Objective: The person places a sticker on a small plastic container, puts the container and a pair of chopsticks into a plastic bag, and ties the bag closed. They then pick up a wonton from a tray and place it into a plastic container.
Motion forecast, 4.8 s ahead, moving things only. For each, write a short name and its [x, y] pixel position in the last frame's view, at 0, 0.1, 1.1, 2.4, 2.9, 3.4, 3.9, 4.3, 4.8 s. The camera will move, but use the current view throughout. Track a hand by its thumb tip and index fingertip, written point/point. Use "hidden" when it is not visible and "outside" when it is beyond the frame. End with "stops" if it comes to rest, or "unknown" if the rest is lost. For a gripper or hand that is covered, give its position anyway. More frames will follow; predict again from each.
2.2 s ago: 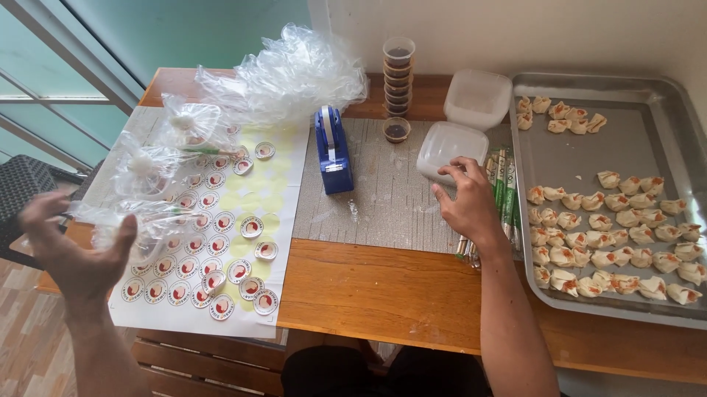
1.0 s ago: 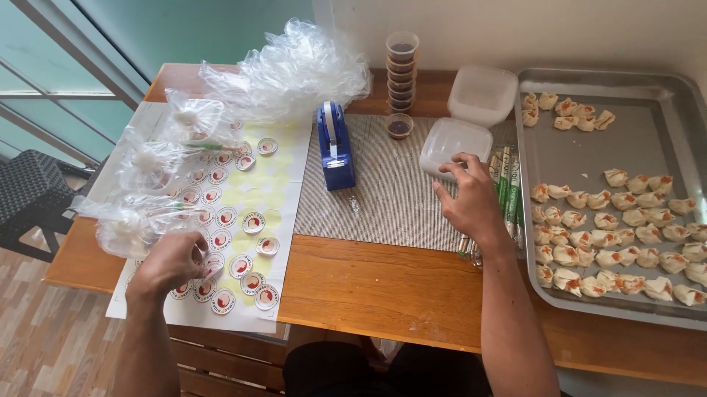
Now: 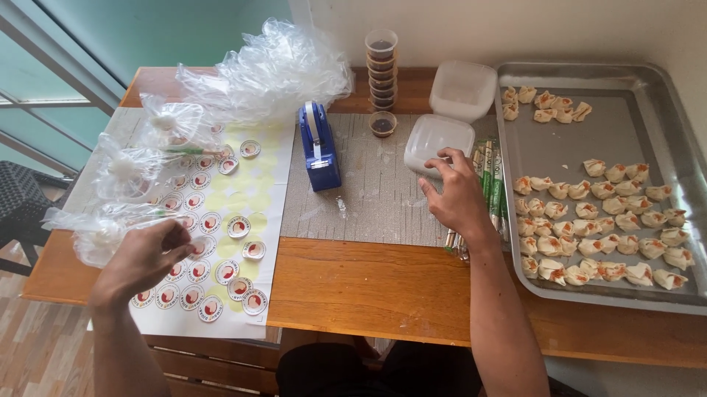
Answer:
round red and white sticker: [196, 247] [209, 239] [258, 213] stops
clear square plastic container: [439, 146] [439, 146] [429, 142] [404, 129] [412, 152] [408, 153] [398, 177] [390, 166] [395, 170]
left hand: [201, 249]/[188, 252] [213, 243]/[204, 237] [417, 193]/[416, 179] [368, 150]/[376, 130] [377, 157]/[378, 141] [375, 157]/[372, 141] [378, 164]/[383, 145] [368, 158]/[377, 140] [372, 160]/[382, 147]
right hand: [421, 182]/[427, 162] [420, 182]/[427, 162] [446, 139]/[449, 129] [412, 172]/[398, 166] [399, 186]/[400, 164] [405, 187]/[403, 173] [431, 174]/[422, 186] [444, 157]/[450, 153] [451, 154]/[438, 166]

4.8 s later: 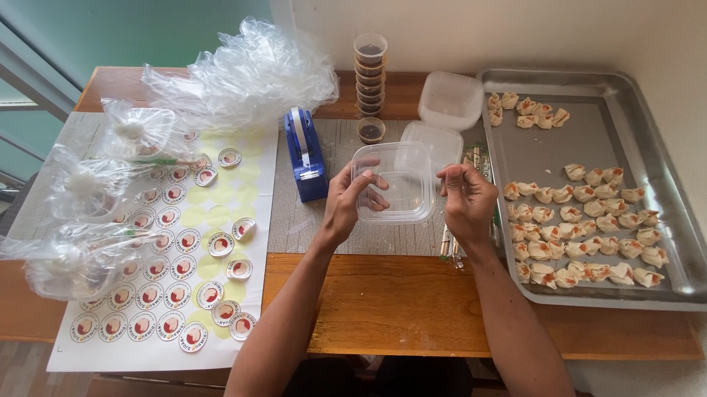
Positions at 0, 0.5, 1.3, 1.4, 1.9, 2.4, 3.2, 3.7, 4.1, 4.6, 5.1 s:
clear square plastic container: [393, 182] [402, 201] [396, 221] [394, 220] [392, 217] [385, 227] stops
wonton with orange topping: [511, 191] [511, 191] [511, 191] [513, 189] [516, 186] [508, 148] [405, 189] stops
left hand: [369, 172]/[377, 157] [386, 201]/[372, 165] [374, 218]/[369, 186] [372, 211]/[371, 185] [370, 201]/[373, 180] [365, 208]/[374, 188] [409, 202]/[399, 181] [405, 199]/[399, 184] [405, 198]/[397, 182] [400, 197]/[398, 187] [397, 197]/[397, 194]
right hand: [452, 165]/[437, 178] [432, 198]/[436, 199] [515, 198]/[507, 178] [516, 201]/[505, 182] [518, 195]/[508, 182] [502, 160]/[505, 128] [411, 192]/[402, 176] [414, 190]/[407, 181] [408, 196]/[408, 182] stops

